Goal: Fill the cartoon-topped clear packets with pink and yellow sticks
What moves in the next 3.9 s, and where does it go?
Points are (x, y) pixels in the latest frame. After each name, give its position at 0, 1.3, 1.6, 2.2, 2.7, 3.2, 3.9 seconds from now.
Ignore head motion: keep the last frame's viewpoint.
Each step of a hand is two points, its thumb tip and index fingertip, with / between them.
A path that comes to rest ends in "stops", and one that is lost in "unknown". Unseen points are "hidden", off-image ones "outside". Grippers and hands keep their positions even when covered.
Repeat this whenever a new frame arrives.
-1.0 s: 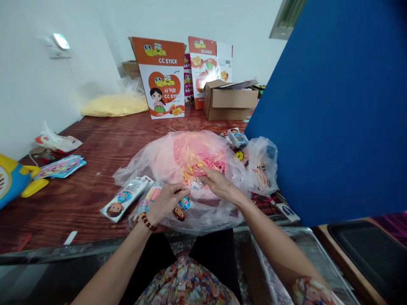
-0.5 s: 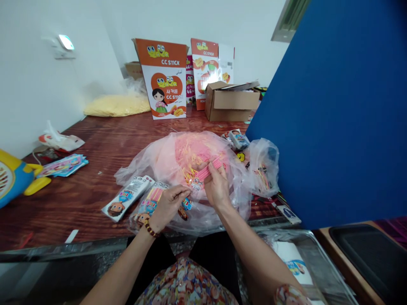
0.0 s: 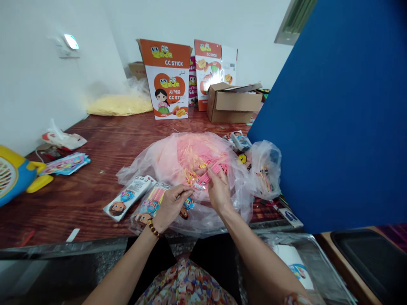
clear cartoon-printed packet: (188, 202) (182, 190) (177, 187) (182, 191) (179, 195) (177, 197) (177, 203)
bunch of pink sticks: (207, 175) (181, 179) (181, 178) (184, 179) (180, 183) (179, 185) (179, 190)
left hand: (191, 192)/(194, 195) (181, 182)/(184, 181) (174, 180)/(177, 179) (186, 188)/(187, 185) (187, 194)/(186, 187) (184, 196)/(183, 191) (181, 197)/(180, 198)
right hand: (207, 170)/(199, 171) (189, 154)/(181, 158) (210, 147)/(205, 153) (188, 178)/(194, 184) (186, 179)/(191, 183) (180, 188)/(187, 189) (179, 190)/(183, 193)

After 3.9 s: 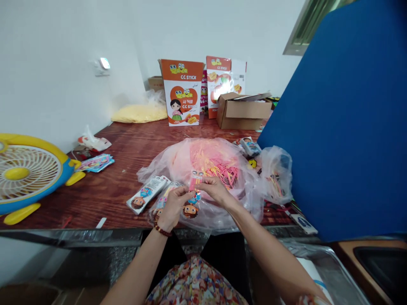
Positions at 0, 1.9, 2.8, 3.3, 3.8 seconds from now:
clear cartoon-printed packet: (193, 196) (167, 200) stops
clear cartoon-printed packet: (147, 193) (147, 186) (177, 201) (215, 183) (223, 176)
left hand: (197, 191)/(195, 193) (151, 174)/(144, 173) (181, 190)/(176, 190) (218, 174)/(214, 176) (225, 169)/(220, 170)
right hand: (195, 185)/(198, 189) (215, 178)/(215, 176) unknown

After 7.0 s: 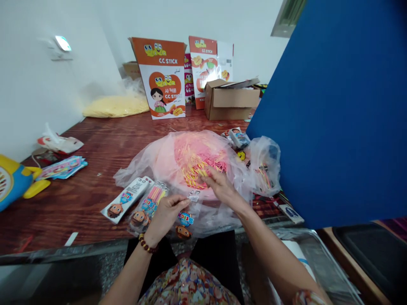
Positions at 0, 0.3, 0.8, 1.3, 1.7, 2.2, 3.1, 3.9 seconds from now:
clear cartoon-printed packet: (187, 217) (189, 216) (191, 213) (193, 210) (193, 208) (188, 200) (186, 199) (145, 203)
bunch of pink and yellow sticks: (206, 174) (209, 170) (200, 180) (195, 197) (194, 200) (189, 193) (184, 188) (148, 190)
left hand: (190, 200)/(189, 208) (192, 202)/(193, 208) (191, 199)/(192, 203) (194, 197)/(194, 197) (191, 196)/(192, 194) (183, 189)/(186, 189) (188, 196)/(189, 193) (149, 191)/(150, 189)
right hand: (201, 177)/(202, 180) (208, 166)/(207, 164) (196, 180)/(191, 179) (195, 177)/(190, 181) (195, 171)/(194, 173) (196, 188)/(198, 185) (185, 190)/(193, 194) (192, 184)/(194, 188)

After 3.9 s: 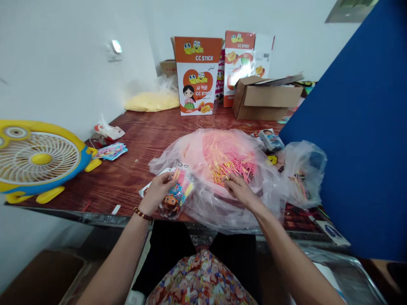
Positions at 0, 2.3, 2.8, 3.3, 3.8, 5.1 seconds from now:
clear cartoon-printed packet: hidden (155, 184) (163, 181) (175, 178) (189, 189) (195, 197)
left hand: (182, 180)/(182, 179) (159, 172)/(155, 172) unknown
right hand: (222, 181)/(223, 185) (223, 175)/(221, 175) (234, 178)/(230, 177) unknown

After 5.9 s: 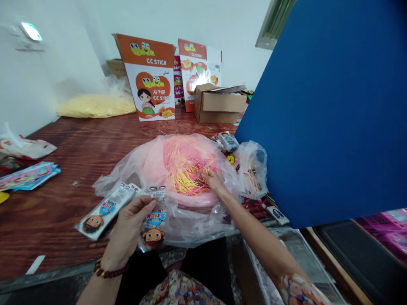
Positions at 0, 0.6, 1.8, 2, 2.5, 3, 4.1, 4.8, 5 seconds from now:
clear cartoon-printed packet: (155, 218) (168, 223) (173, 218) (170, 214) (165, 202) (167, 214) (172, 218) stops
bunch of pink and yellow sticks: (205, 175) (184, 184) (177, 196) (171, 204) (167, 194) (170, 199) (175, 203) stops
left hand: (156, 203)/(153, 201) (176, 203)/(173, 207) (174, 202)/(176, 203) (173, 197)/(174, 197) (162, 196)/(165, 192) (172, 205)/(171, 208) (176, 208)/(175, 216) (177, 208)/(174, 214) (176, 207)/(175, 210)
right hand: (200, 173)/(201, 173) (181, 189)/(182, 192) (177, 187)/(171, 181) (174, 195)/(166, 182) (176, 188)/(179, 190) (175, 182)/(175, 185) (181, 192)/(179, 196) (174, 185)/(177, 187) (175, 177)/(178, 179)

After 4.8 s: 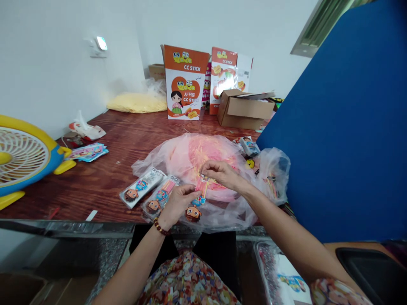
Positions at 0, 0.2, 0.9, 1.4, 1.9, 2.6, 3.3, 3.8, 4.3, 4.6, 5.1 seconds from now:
clear cartoon-printed packet: (198, 199) (199, 198) (198, 197) (195, 192) (195, 193) (192, 192) (185, 189) (133, 183) (162, 198) stops
clear cartoon-printed packet: (141, 186) (141, 186) (141, 186) (141, 186) (141, 186) (141, 186) (141, 186) (141, 186) (141, 186) (153, 179) (152, 180)
bunch of pink and yellow sticks: (202, 187) (202, 186) (201, 186) (197, 181) (197, 182) (194, 181) (187, 179) (137, 171) hidden hidden hidden
left hand: (203, 192)/(199, 198) (202, 191)/(199, 195) (200, 191)/(199, 192) (200, 188)/(200, 187) (200, 188)/(200, 187) (197, 186)/(196, 186) (191, 186)/(191, 185) (141, 178)/(138, 179) (156, 182)/(154, 177) (149, 176)/(144, 176) (144, 172)/(141, 172)
right hand: (204, 172)/(205, 175) (206, 166)/(207, 169) (213, 154)/(214, 156) (204, 168)/(203, 171) (203, 169)/(198, 169) (199, 173)/(200, 173) (188, 180)/(190, 183) (205, 175)/(209, 180) (214, 175)/(217, 179) (221, 176)/(222, 178) (214, 179)/(213, 180)

